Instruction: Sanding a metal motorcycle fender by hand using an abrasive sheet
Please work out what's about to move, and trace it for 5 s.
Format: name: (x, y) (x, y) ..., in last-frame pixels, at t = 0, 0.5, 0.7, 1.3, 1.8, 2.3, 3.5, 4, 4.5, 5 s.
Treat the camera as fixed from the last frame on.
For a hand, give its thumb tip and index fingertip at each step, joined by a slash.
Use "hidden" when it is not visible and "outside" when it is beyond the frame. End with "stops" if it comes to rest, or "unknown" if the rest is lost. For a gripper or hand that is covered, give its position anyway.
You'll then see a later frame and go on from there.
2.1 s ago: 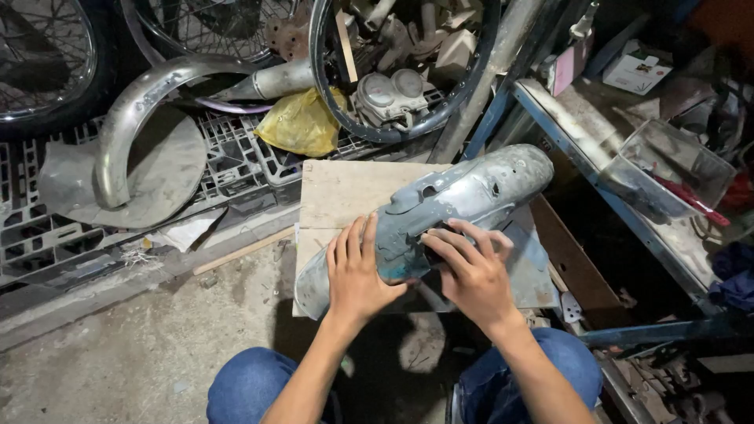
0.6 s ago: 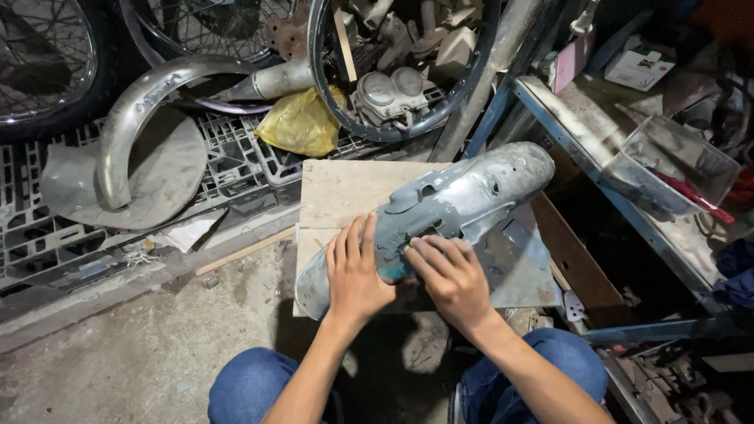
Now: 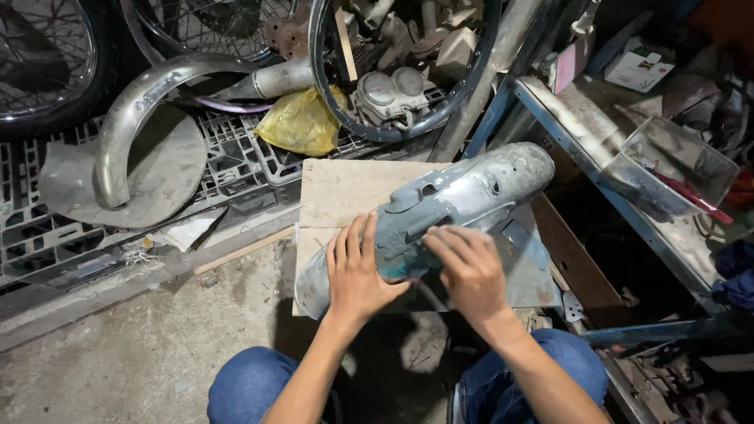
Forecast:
folded grey abrasive sheet: hidden hidden hidden (413, 251) (411, 248) (414, 243) (427, 234) (421, 239) (417, 243) (413, 249)
left hand: (408, 282)/(375, 212) (410, 283)/(375, 212) (411, 282)/(377, 212) (406, 279)/(372, 212) (381, 270)/(372, 211) (396, 276)/(373, 211) (404, 282)/(373, 213) (398, 281)/(374, 213) (406, 279)/(373, 214) (388, 270)/(373, 212)
right hand: (443, 249)/(425, 235) (443, 254)/(427, 236) (442, 253)/(428, 235) (426, 262)/(406, 245) (415, 254)/(403, 238) (414, 247)/(406, 232) (422, 232)/(418, 222) (418, 233)/(412, 226) (417, 250)/(409, 229) (410, 257)/(401, 243)

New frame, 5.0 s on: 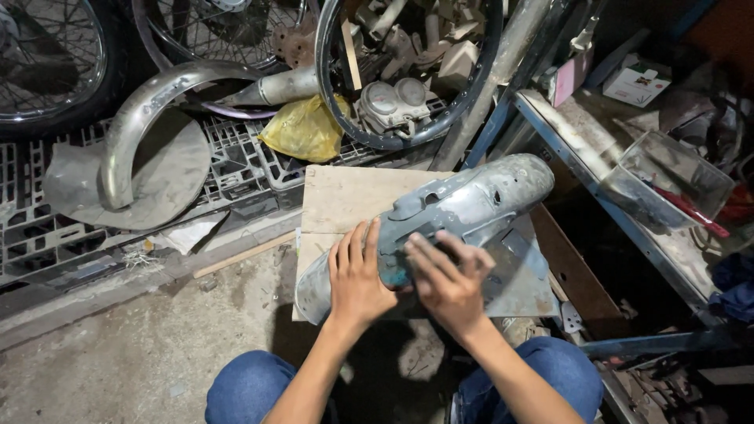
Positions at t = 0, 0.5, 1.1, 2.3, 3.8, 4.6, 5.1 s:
folded grey abrasive sheet: (416, 254) (418, 256) (426, 256) (440, 253) (432, 238) (439, 233) (442, 235)
left hand: (389, 275)/(377, 217) (388, 276)/(378, 214) (404, 287)/(378, 216) (407, 290)/(379, 218) (402, 288)/(377, 218) stops
right hand: (413, 262)/(403, 247) (418, 262)/(404, 250) (426, 264)/(413, 248) (437, 256)/(429, 239) (434, 250)/(420, 228) (436, 240)/(419, 227) (433, 235)/(426, 227)

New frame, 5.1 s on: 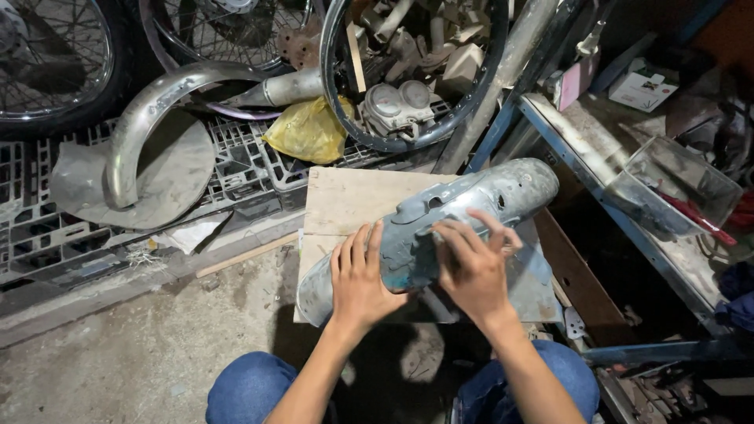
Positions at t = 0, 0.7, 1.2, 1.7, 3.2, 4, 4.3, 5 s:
folded grey abrasive sheet: (445, 238) (429, 251) (417, 258) (422, 257) (419, 260) (426, 257) (438, 240) (420, 260)
left hand: (405, 287)/(381, 220) (384, 272)/(381, 219) (381, 274)/(379, 222) (385, 274)/(381, 218) (391, 265)/(376, 223) (379, 274)/(376, 223) (405, 281)/(376, 221) (386, 272)/(374, 221)
right hand: (436, 237)/(430, 229) (420, 250)/(412, 244) (417, 258)/(404, 251) (422, 266)/(405, 248) (396, 272)/(410, 242) (404, 273)/(416, 239) (421, 254)/(434, 228) (399, 276)/(412, 243)

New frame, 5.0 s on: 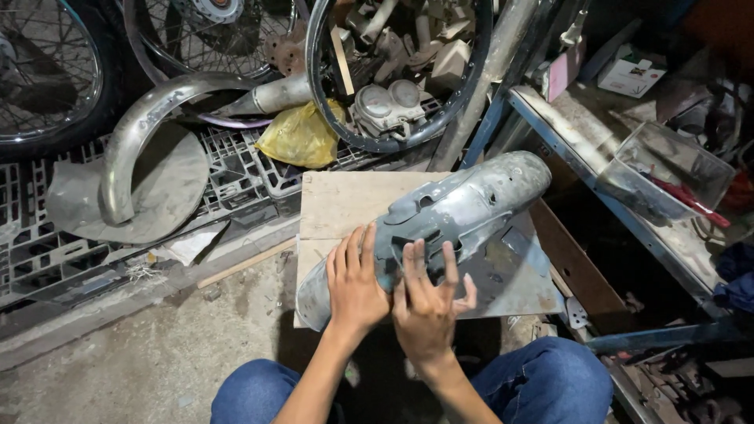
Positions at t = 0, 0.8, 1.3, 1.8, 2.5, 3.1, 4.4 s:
grey metal motorcycle fender with slots: (422, 227) (422, 229) (422, 228) (422, 228) (423, 228) (417, 212) (416, 214)
folded grey abrasive sheet: (417, 260) (423, 255) (417, 256) (416, 255) (517, 245) (489, 223) (481, 228)
left hand: (384, 274)/(369, 224) (378, 276)/(370, 224) (383, 274)/(370, 226) (378, 277)/(370, 225) (415, 292)/(379, 220) (401, 279)/(363, 207) (409, 279)/(364, 208)
right hand: (398, 278)/(408, 244) (405, 271)/(412, 239) (399, 277)/(406, 242) (401, 276)/(396, 247) (519, 246)/(520, 238) (493, 218)/(488, 209) (487, 221)/(484, 219)

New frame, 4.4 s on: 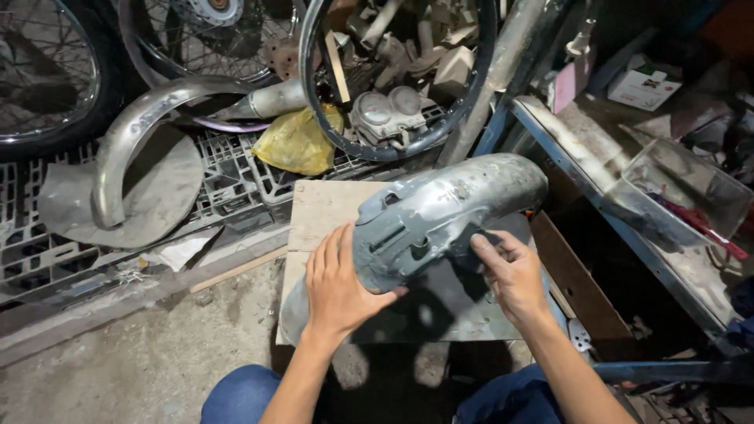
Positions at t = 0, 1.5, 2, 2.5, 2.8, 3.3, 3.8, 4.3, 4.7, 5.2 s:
grey metal motorcycle fender with slots: (406, 228) (401, 248) stops
folded grey abrasive sheet: (474, 245) (409, 270) (394, 278) (394, 279) (423, 260) (411, 267) (399, 271) (395, 273) (406, 267) (407, 267)
left hand: (398, 295)/(353, 222) (403, 292)/(358, 238) (372, 280)/(363, 235) (369, 284)/(364, 235) (399, 297)/(362, 235) (369, 286)/(364, 234) (375, 276)/(365, 233) (368, 278)/(364, 232) (375, 278)/(365, 234) (371, 284)/(364, 235)
right hand: (479, 239)/(477, 236) (399, 279)/(396, 257) (394, 282)/(378, 268) (394, 283)/(376, 268) (415, 266)/(405, 250) (408, 272)/(393, 252) (404, 273)/(383, 258) (394, 276)/(377, 266) (400, 264)/(388, 256) (402, 273)/(392, 255)

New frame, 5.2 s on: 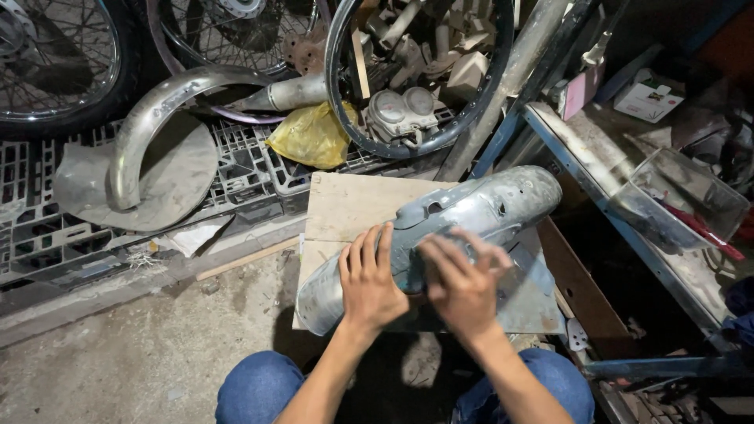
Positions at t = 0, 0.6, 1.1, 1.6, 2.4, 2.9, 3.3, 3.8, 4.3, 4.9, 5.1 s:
folded grey abrasive sheet: (431, 254) (422, 260) (421, 260) (429, 255) (431, 256) (473, 245) (444, 251) (449, 247) (438, 245) stops
left hand: (392, 272)/(389, 222) (391, 268)/(392, 221) (396, 263)/(390, 219) (395, 265)/(391, 220) (432, 287)/(389, 222) (424, 293)/(390, 222) (423, 291)/(388, 222) (423, 290)/(389, 223) (438, 296)/(391, 223) (443, 284)/(391, 223) (443, 285)/(391, 224)
right hand: (426, 260)/(418, 242) (419, 261)/(406, 251) (417, 261)/(405, 250) (420, 257)/(414, 246) (424, 263)/(417, 242) (474, 239)/(464, 225) (443, 253)/(430, 238) (443, 249)/(434, 234) (430, 246)/(420, 236) (443, 255)/(422, 239) (442, 252)/(424, 235)

